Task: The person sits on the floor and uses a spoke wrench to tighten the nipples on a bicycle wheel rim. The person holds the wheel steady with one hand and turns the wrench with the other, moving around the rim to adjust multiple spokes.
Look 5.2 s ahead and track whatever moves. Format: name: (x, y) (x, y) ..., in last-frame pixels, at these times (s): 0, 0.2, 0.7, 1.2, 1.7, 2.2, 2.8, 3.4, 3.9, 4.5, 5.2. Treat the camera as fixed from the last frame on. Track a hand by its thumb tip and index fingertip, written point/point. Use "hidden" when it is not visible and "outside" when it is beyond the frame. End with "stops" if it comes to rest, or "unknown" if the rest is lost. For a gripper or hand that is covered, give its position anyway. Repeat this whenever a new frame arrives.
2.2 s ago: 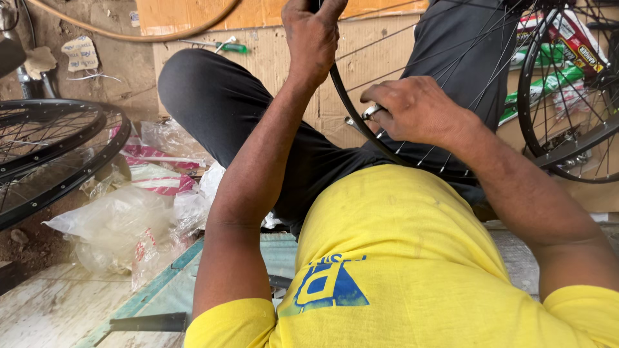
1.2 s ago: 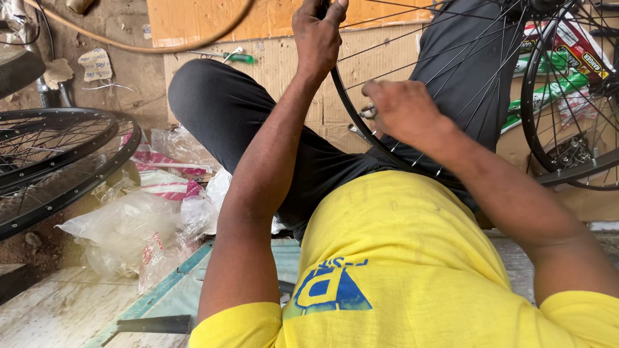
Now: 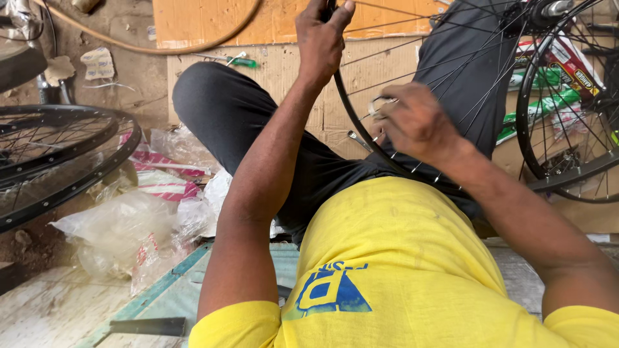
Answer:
round metal spoke wrench: (380, 107) (385, 120) (384, 128) (383, 128) (392, 110) (378, 117) (377, 120) (377, 125) (382, 132) stops
left hand: (346, 5)/(347, 2) (342, 1)/(343, 18) (342, 4)/(341, 31) (339, 4)/(342, 21) (340, 14)/outside (335, 8)/(328, 12) (335, 4)/(330, 28) (345, 1)/(340, 10) (345, 8)/outside (348, 2)/outside (343, 5)/(346, 12)
right hand: (376, 124)/(381, 112) (389, 131)/(394, 122) (375, 126)/(395, 125) (376, 125)/(392, 123) (395, 114)/(401, 107) (376, 127)/(388, 116) (375, 123)/(385, 115) (377, 138)/(374, 129) (384, 141)/(381, 130) (387, 145)/(379, 135) (391, 129)/(380, 119)

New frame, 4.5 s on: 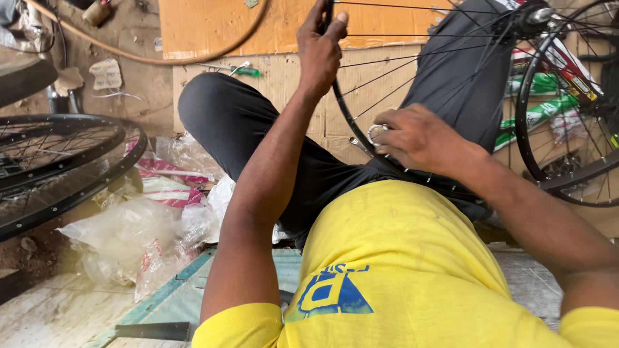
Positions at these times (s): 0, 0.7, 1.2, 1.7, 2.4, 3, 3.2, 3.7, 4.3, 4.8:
black spoked bicycle wheel: (470, 82) (466, 83) (463, 83) (465, 80) (465, 81) (466, 81) (466, 84) (462, 83) (461, 84) (458, 88)
round metal spoke wrench: (377, 134) (375, 136) (382, 131) (373, 134) (372, 135) (373, 132) (380, 99) (367, 126) stops
left hand: (343, 13)/outside (338, 15)/(342, 22) (339, 17)/(340, 28) (339, 14)/(343, 23) (340, 14)/(343, 23) (341, 14)/(341, 23) (342, 13)/(343, 23) (338, 13)/(339, 24) stops
right hand: (381, 150)/(373, 140) (385, 134)/(374, 124) (382, 141)/(381, 128) (394, 132)/(388, 126) (389, 128)/(387, 125) (383, 142)/(375, 131) (386, 113)/(385, 108) (364, 130)/(365, 106) (372, 137)/(359, 116) (371, 123)/(366, 109)

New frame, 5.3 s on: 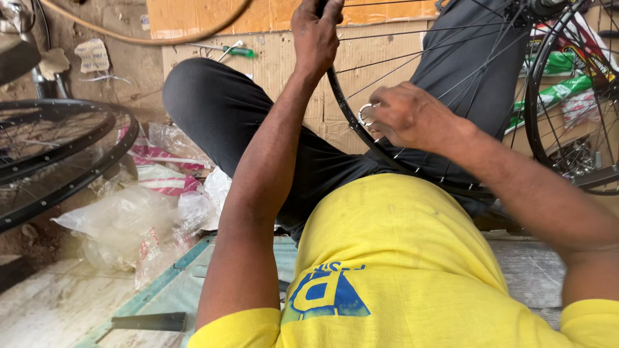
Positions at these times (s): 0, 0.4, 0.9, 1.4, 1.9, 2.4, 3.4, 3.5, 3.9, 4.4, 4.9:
round metal spoke wrench: (368, 115) (369, 114) (380, 109) (373, 116) (379, 94) (371, 117) (375, 121) (376, 118) (375, 121) (373, 118) (365, 127)
left hand: outside/(339, 5) outside/(339, 14) outside/(339, 18) outside/(344, 11) (342, 14)/outside (338, 0)/(339, 10) outside outside/(344, 2) outside outside outside/(334, 7)
right hand: (367, 126)/(363, 115) (372, 129)/(368, 107) (373, 121)/(380, 104) (366, 122)/(376, 110) (385, 107)/(387, 98) (373, 131)/(372, 125) (374, 133)/(384, 128) (376, 134)/(379, 113) (374, 138)/(376, 127) (381, 135)/(378, 122) (371, 130)/(369, 123)

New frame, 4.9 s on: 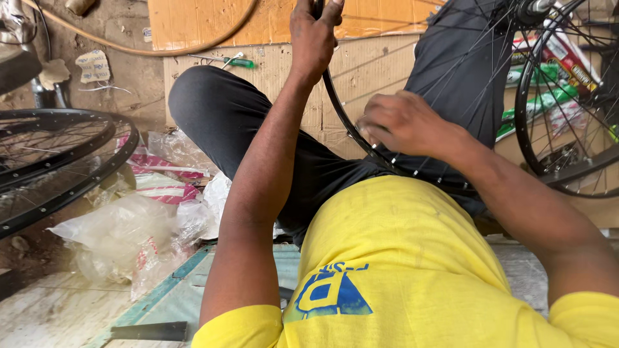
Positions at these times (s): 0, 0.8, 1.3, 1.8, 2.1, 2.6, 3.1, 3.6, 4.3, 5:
round metal spoke wrench: (364, 129) (368, 126) (366, 125) (367, 125) (369, 122) (376, 121) (374, 124) (371, 122) (371, 123) (378, 119)
right hand: (370, 131)/(368, 125) (376, 129)/(365, 112) (381, 125)/(379, 116) (375, 129)/(375, 113) (377, 130)/(378, 120) (367, 128)/(384, 119) (369, 123)/(383, 121) (370, 124)/(374, 120) (371, 136)/(360, 113) (373, 126)/(381, 113)

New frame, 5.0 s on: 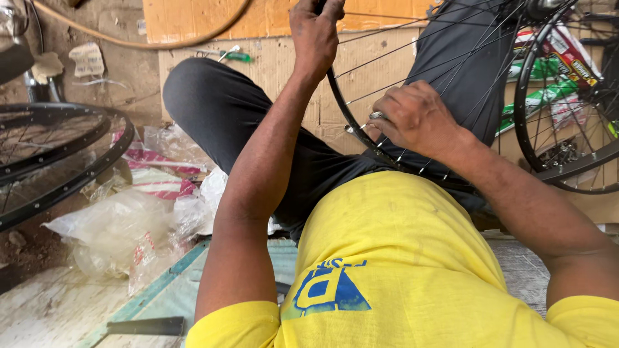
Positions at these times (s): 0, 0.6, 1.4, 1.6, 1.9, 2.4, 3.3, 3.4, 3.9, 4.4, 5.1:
round metal spoke wrench: (377, 117) (371, 121) (369, 127) (367, 122) (366, 126) (380, 135) (368, 121) (374, 119) stops
left hand: outside/(338, 5) outside/(339, 9) outside/(338, 2) outside/(333, 5) outside outside outside outside outside/(343, 6) outside outside/(344, 9)
right hand: (372, 124)/(380, 111) (367, 125)/(377, 118) (372, 138)/(367, 128) (373, 138)/(370, 129) (377, 137)/(376, 120) (380, 146)/(371, 132) (377, 128)/(371, 114) (380, 137)/(375, 130) (388, 132)/(379, 125) (387, 129)/(379, 124) (370, 137)/(370, 127)

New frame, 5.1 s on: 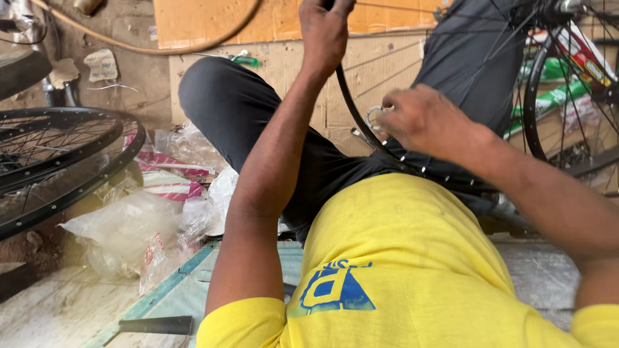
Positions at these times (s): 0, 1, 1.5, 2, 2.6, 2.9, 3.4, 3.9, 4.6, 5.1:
round metal spoke wrench: (377, 117) (375, 116) (385, 106) (363, 103) (367, 113) (366, 112) (365, 115) (368, 118) (364, 116) (371, 114)
left hand: outside/(348, 8) outside/(348, 0) outside outside/(344, 4) outside/(341, 5) outside outside outside outside outside/(344, 8)
right hand: (374, 135)/(374, 126) (385, 122)/(381, 118) (392, 95)/(385, 95) (373, 110)/(367, 101) (376, 107)/(368, 94) (366, 117)/(364, 109) (383, 114)/(375, 99) (373, 114)/(367, 101) (375, 117)/(372, 105) (371, 116)/(363, 106)

